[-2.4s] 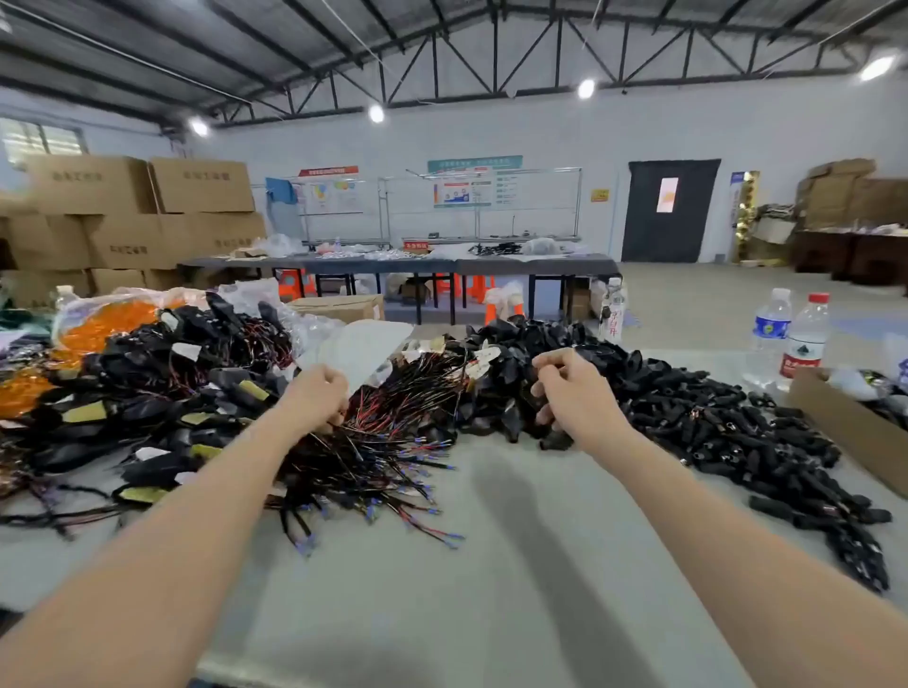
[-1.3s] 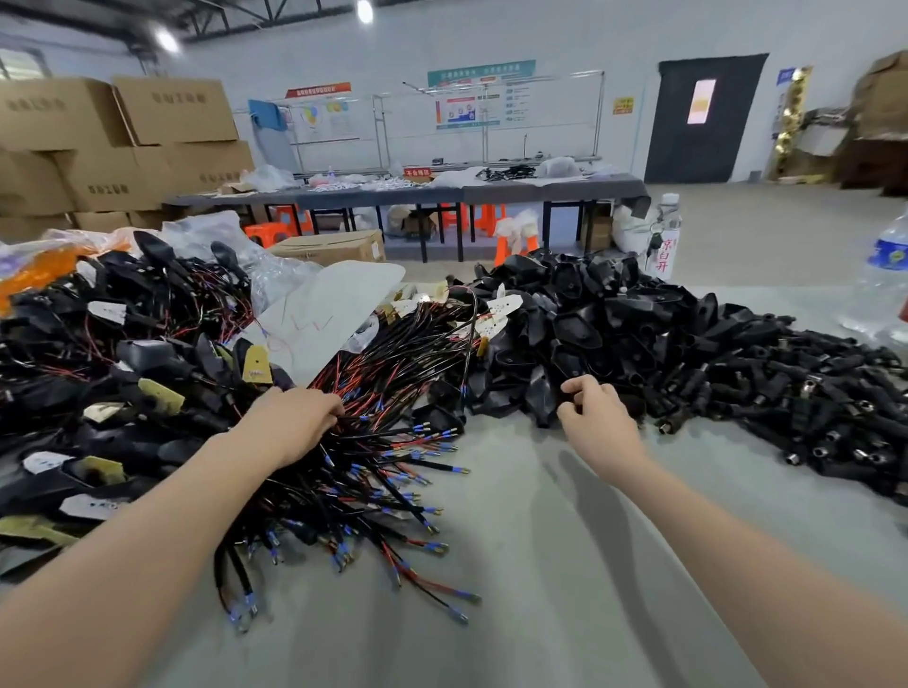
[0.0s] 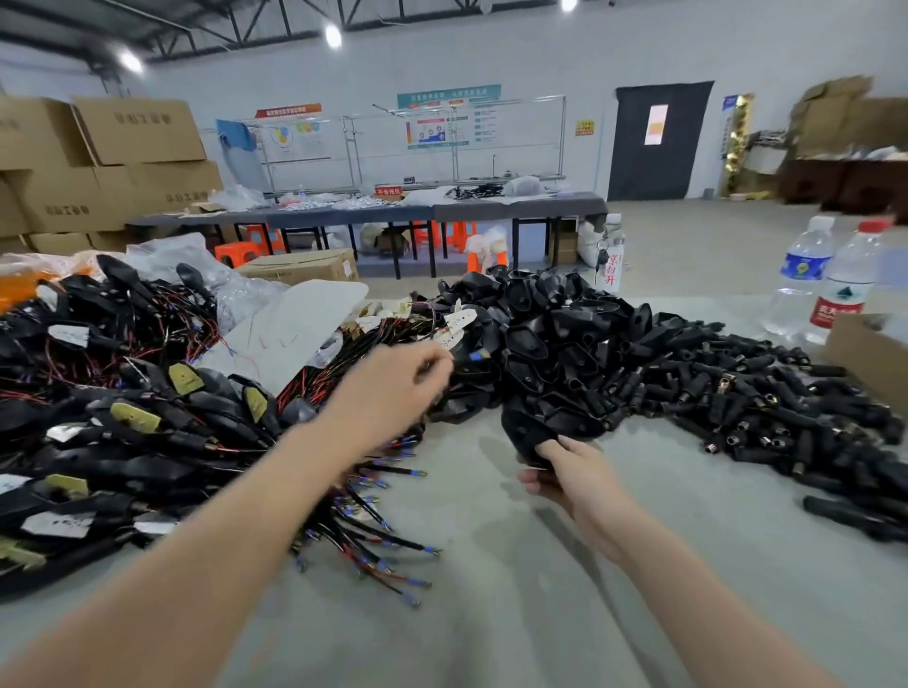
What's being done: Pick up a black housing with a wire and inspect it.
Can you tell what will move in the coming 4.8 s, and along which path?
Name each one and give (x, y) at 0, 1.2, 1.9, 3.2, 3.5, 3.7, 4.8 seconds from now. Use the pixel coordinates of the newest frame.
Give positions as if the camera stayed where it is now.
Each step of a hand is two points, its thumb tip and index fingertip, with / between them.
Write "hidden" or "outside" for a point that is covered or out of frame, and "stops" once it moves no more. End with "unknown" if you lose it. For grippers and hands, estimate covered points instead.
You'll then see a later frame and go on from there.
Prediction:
black plastic lamp housing: (528, 434) (531, 431) (542, 446) (572, 479) (567, 473) (566, 472) (501, 456)
sleeved red and black wire with LED board: hidden (432, 346) (450, 288) (504, 458) (508, 456) (508, 458) (584, 457)
left hand: (450, 360)/(457, 366) (427, 362)/(429, 368) (456, 316)/(475, 321) (555, 474)/(553, 471) (555, 472)/(557, 468) (555, 471)/(557, 467) (501, 451)/(515, 460)
right hand: (538, 451)/(523, 450) (530, 440)/(524, 421) (538, 459)/(537, 431) (596, 509)/(584, 469) (613, 488)/(586, 467) (614, 481)/(596, 475) (671, 473)/(661, 458)

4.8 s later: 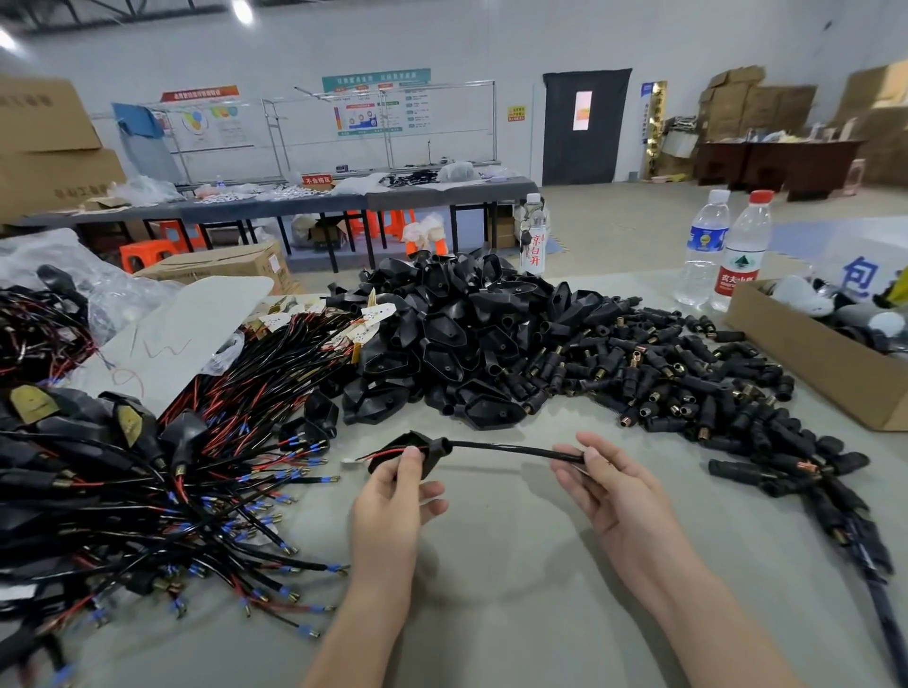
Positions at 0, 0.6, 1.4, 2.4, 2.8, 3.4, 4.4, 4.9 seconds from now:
black plastic lamp housing: (409, 455) (426, 466) (469, 463) (487, 486) (494, 496) (489, 521) (455, 510) (422, 502)
sleeved red and black wire with LED board: (497, 447) (514, 451) (574, 464) (618, 461) (614, 457) (618, 457) (585, 461) (533, 453)
left hand: (409, 450)/(427, 458) (430, 466)/(431, 487) (472, 467)/(407, 421) (463, 476)/(455, 444) (483, 488)/(472, 457) (467, 485)/(483, 475) (488, 501)/(489, 479) (432, 496)/(436, 497)
right hand: (583, 453)/(572, 438) (640, 430)/(619, 428) (551, 462)/(549, 454) (584, 453)/(579, 446) (552, 464)/(550, 452) (556, 463)/(564, 456) (530, 470)/(520, 459) (641, 440)/(599, 435)

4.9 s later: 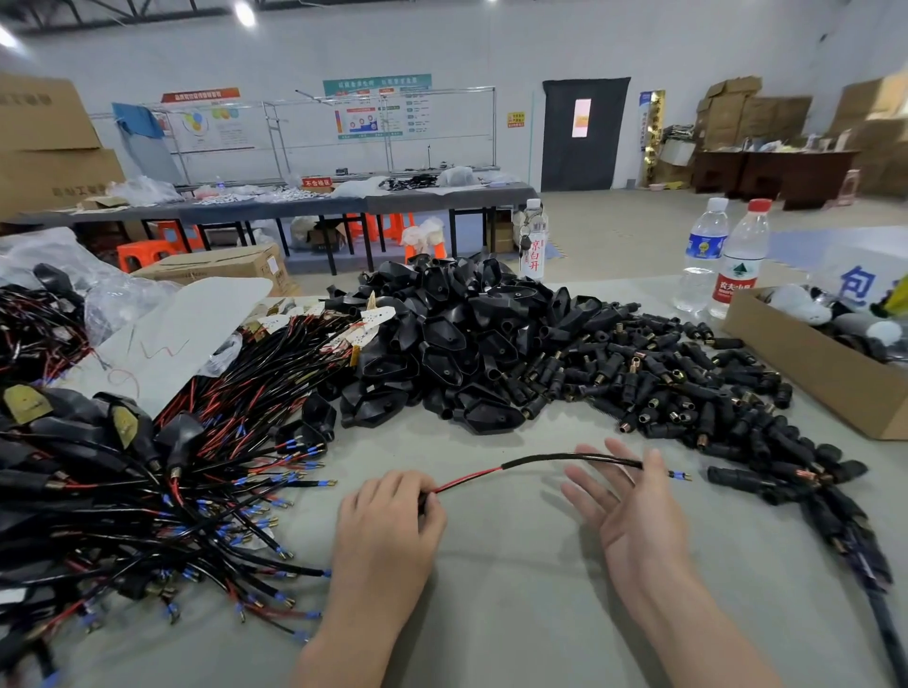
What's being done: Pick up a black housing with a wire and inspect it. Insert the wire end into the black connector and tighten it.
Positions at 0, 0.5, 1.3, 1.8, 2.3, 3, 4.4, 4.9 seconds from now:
black plastic lamp housing: (420, 506) (350, 547) (345, 544) (427, 526) (421, 517) (428, 511) (287, 548) (287, 550)
sleeved red and black wire with LED board: (532, 458) (483, 490) (513, 482) (543, 480) (554, 477) (547, 474) (444, 517) (445, 499)
left hand: (430, 501)/(434, 502) (477, 495)/(484, 488) (457, 491)/(460, 492) (459, 501)/(460, 495) (449, 501)/(441, 474) (453, 494)/(442, 473) (477, 478)/(467, 501) (475, 468)/(459, 484)
right hand: (641, 446)/(599, 441) (584, 441)/(549, 437) (633, 437)/(600, 434) (621, 446)/(591, 445) (629, 445)/(601, 442) (608, 443)/(589, 444) (579, 403)/(560, 380) (564, 456)/(563, 442)

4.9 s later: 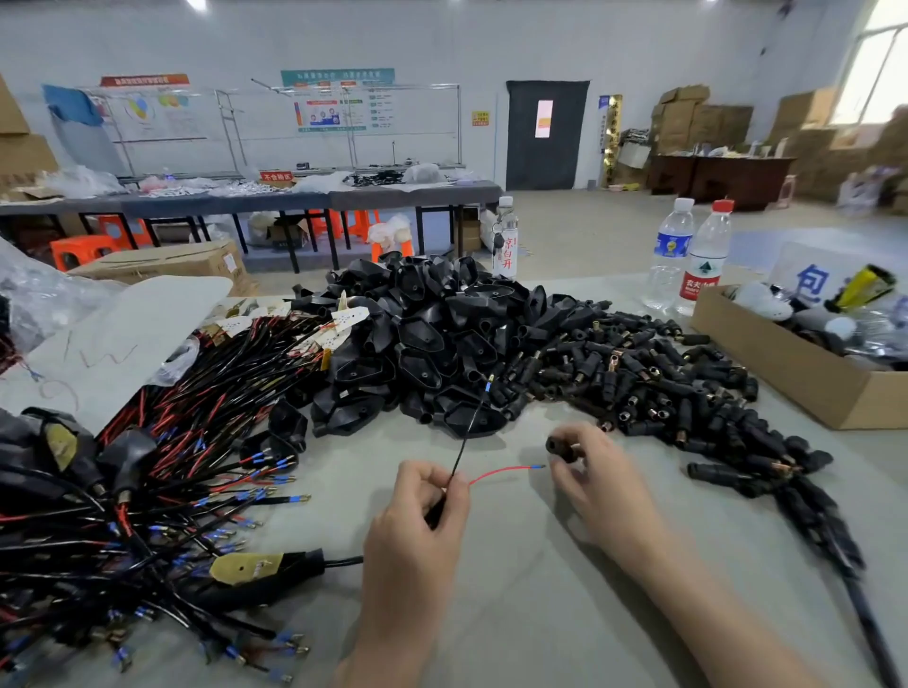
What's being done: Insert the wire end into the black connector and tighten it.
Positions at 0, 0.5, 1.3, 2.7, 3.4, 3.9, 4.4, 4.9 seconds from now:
black plastic lamp housing: (260, 582) (270, 584) (276, 581) (299, 581) (299, 575) (288, 569) (279, 562) (283, 562)
sleeved red and black wire with LED board: (433, 514) (442, 519) (451, 527) (433, 526) (400, 510) (392, 512) (395, 527) (399, 518)
black cylindrical connector: (562, 448) (561, 480) (559, 476) (518, 491) (515, 493) (504, 511) (506, 509) (506, 502)
left hand: (463, 479)/(447, 496) (474, 492)/(454, 502) (485, 500)/(464, 513) (466, 485)/(467, 503) (491, 528)/(479, 538) (494, 525)/(486, 535) (501, 512)/(496, 515) (495, 510)/(488, 518)
right hand: (550, 459)/(548, 445) (555, 494)/(539, 477) (553, 488)/(535, 472) (535, 503)/(499, 483) (530, 507)/(499, 483) (532, 523)/(486, 503) (527, 530)/(485, 504) (518, 517)/(488, 494)

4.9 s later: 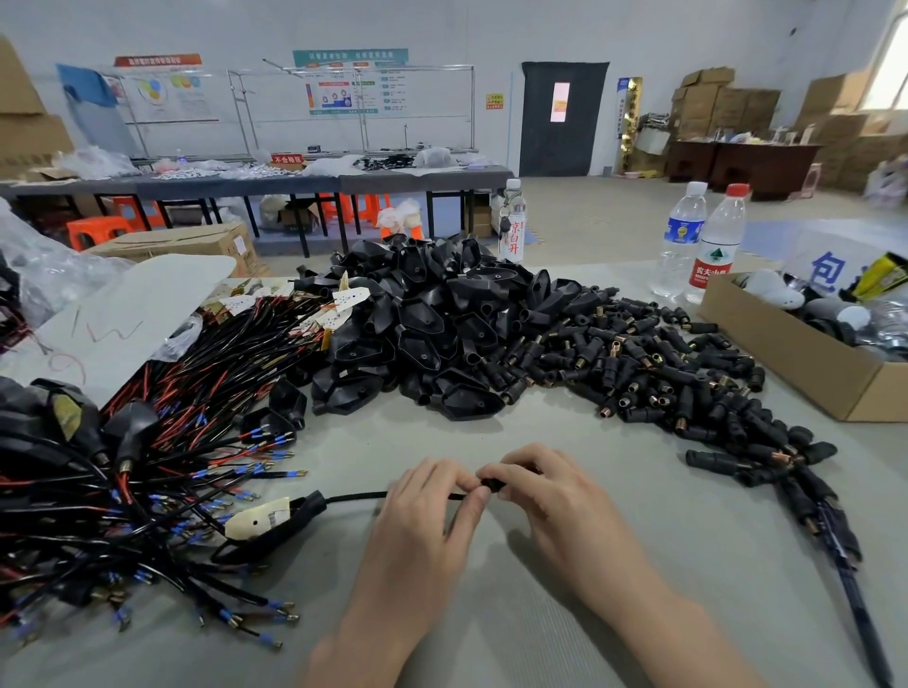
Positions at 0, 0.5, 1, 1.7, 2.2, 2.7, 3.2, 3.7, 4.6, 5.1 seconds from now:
black plastic lamp housing: (272, 532) (251, 532) (251, 534) (253, 537) (252, 535) (262, 546) (284, 543) (285, 548) (315, 535) (316, 536)
sleeved red and black wire with LED board: (389, 494) (374, 525) (371, 528) (406, 488) (428, 508) (436, 493) (438, 489) (448, 495) (477, 480) (474, 482)
black cylindrical connector: (498, 482) (501, 483) (498, 477) (487, 452) (490, 465) (485, 463) (511, 460) (498, 473) (518, 461) (513, 469)
left hand: (484, 489)/(478, 497) (481, 488)/(477, 492) (479, 482)/(479, 489) (451, 458)/(456, 460) (482, 482)/(484, 466) (471, 482)/(469, 465) (466, 484)/(462, 481) (476, 493)/(468, 490) (467, 485)/(471, 495) (470, 485)/(468, 491)
right hand: (510, 499)/(480, 474) (515, 506)/(480, 473) (504, 481)/(484, 466) (519, 455)/(512, 439) (525, 453)/(518, 441) (567, 433)/(560, 403) (544, 438)/(521, 429) (525, 449)/(502, 444) (541, 430)/(503, 429) (530, 435)/(493, 451)

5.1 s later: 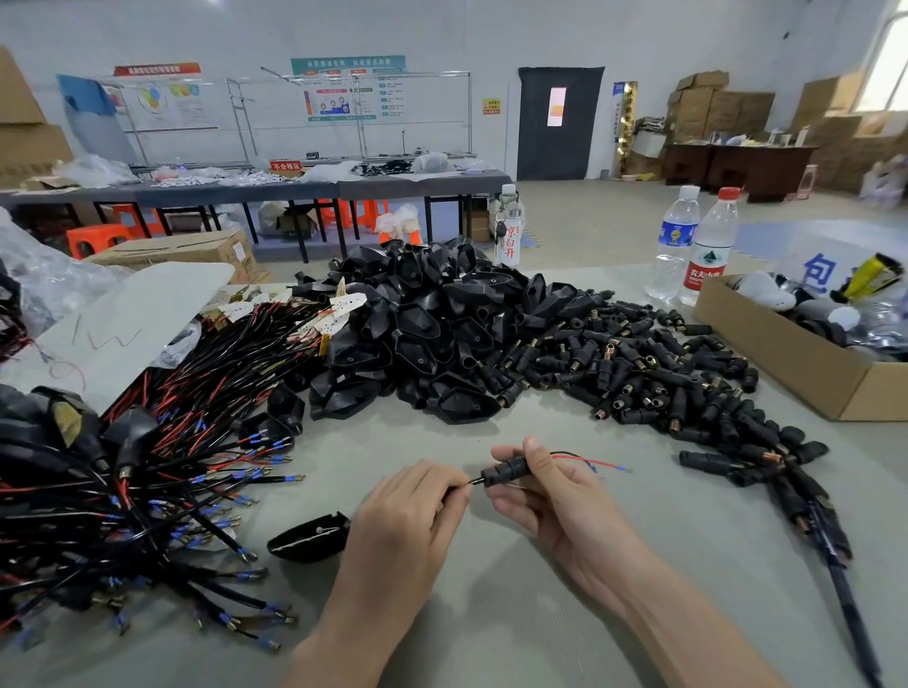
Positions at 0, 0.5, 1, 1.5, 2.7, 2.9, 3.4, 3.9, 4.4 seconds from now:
black plastic lamp housing: (312, 539) (299, 553) (305, 549) (318, 547) hidden hidden (438, 505) (433, 513) (435, 512)
sleeved red and black wire with LED board: (468, 484) (458, 486) (465, 479) (477, 482) (537, 456) (539, 451) (565, 452) (575, 449) (600, 453)
black cylindrical connector: (506, 471) (500, 470) (505, 466) (491, 476) (464, 484) (459, 482) (494, 470) stops
left hand: (464, 487)/(462, 493) (460, 490)/(462, 491) (457, 484)/(454, 495) (457, 492)/(459, 498) (454, 493)/(454, 491) (450, 492)/(453, 484) (458, 518)/(457, 477) (458, 510)/(460, 486) (462, 509)/(468, 490)
right hand: (523, 437)/(487, 454) (522, 437)/(484, 445) (526, 437)/(490, 440) (511, 448)/(473, 457) (557, 424)/(512, 440) (568, 423)/(531, 434) (518, 454)/(505, 453) (513, 448)/(501, 458) (520, 448)/(506, 444)

